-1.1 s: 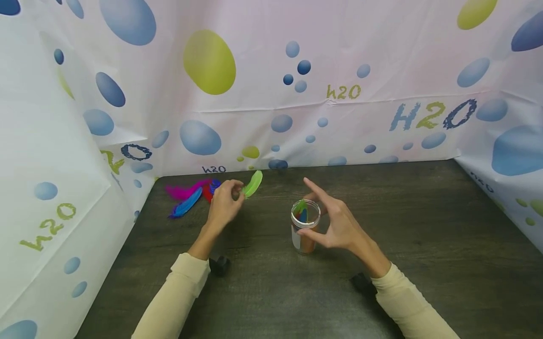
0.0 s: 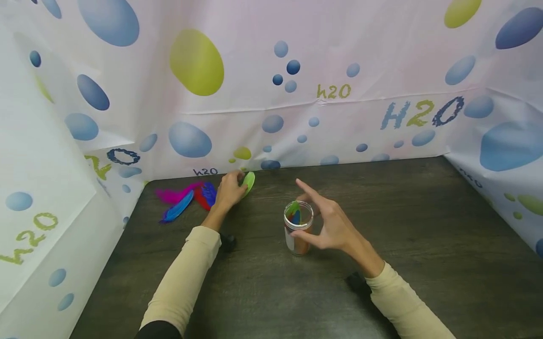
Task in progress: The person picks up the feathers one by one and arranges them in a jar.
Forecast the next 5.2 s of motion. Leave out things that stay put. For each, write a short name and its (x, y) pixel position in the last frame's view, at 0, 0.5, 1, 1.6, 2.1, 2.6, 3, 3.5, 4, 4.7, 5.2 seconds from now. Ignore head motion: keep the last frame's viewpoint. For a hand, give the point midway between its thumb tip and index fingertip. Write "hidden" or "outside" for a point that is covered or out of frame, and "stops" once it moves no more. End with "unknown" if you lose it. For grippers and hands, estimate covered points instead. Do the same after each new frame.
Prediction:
lime green feather: (249, 184) (249, 184) (248, 185) (245, 191) (242, 190) (250, 191) (249, 188) (250, 187) (255, 183) (265, 185) (269, 186)
left hand: (244, 180) (245, 177) (247, 174) (245, 175) (240, 168) (240, 164) (235, 161) (233, 158) (237, 153) (249, 151) (252, 150)

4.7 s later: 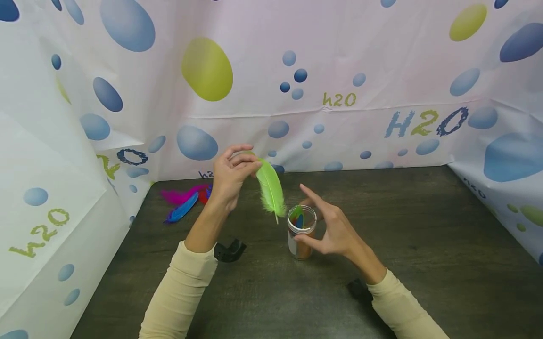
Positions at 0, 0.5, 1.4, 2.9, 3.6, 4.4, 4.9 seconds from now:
lime green feather: (271, 188) (275, 189) (288, 187) (294, 204) (299, 211) (304, 223) (304, 223)
left hand: (256, 155) (259, 154) (267, 155) (283, 171) (290, 181) stops

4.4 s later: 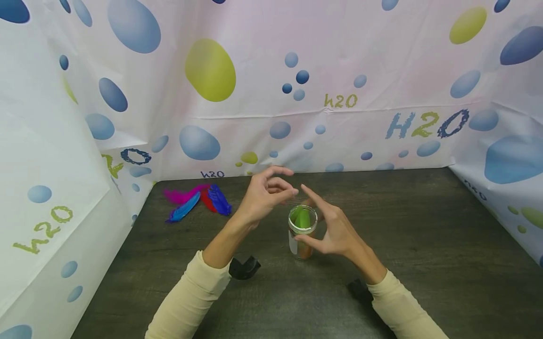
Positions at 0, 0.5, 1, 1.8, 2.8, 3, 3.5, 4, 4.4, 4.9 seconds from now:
left hand: (293, 183) (291, 183) (275, 191) (235, 193) (203, 190) (203, 191) (203, 191) (203, 188) stops

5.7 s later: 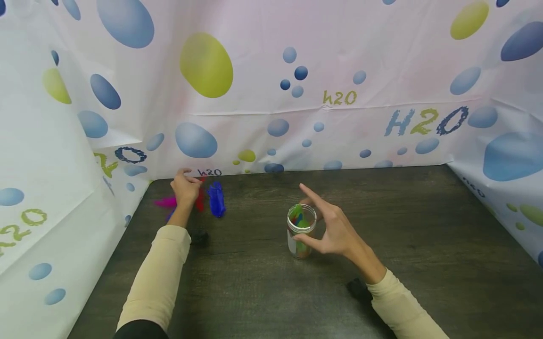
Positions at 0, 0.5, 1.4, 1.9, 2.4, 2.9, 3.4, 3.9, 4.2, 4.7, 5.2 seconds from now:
red feather: (200, 198) (202, 196) (213, 184) (223, 178) (240, 171) (251, 173) (254, 183) (260, 184) (264, 185) (272, 185) (285, 188)
left hand: (194, 175) (192, 173) (195, 160) (206, 152) (222, 142) (235, 142) (241, 143) (247, 144) (251, 146) (260, 148) (272, 154)

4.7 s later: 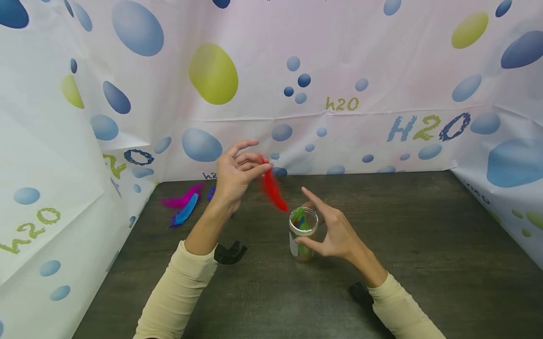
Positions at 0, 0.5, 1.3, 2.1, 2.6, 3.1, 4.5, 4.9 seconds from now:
red feather: (272, 188) (285, 193) (288, 200) (294, 208) (299, 214) (302, 218) (308, 224) (308, 224)
left hand: (264, 152) (275, 158) (280, 163) (290, 176) (296, 187) (301, 194) (284, 196) (264, 196)

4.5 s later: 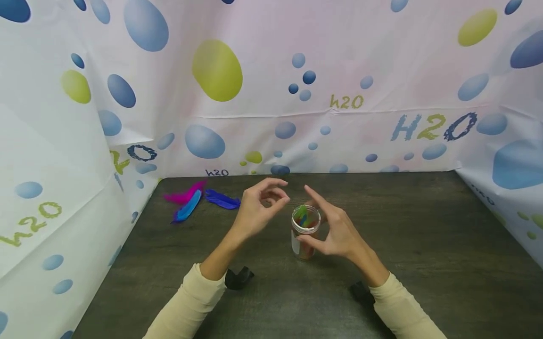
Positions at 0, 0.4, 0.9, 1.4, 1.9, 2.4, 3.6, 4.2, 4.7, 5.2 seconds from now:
left hand: (288, 192) (267, 193) (240, 189) (218, 187) (211, 188) (211, 189) (212, 190) (211, 191) stops

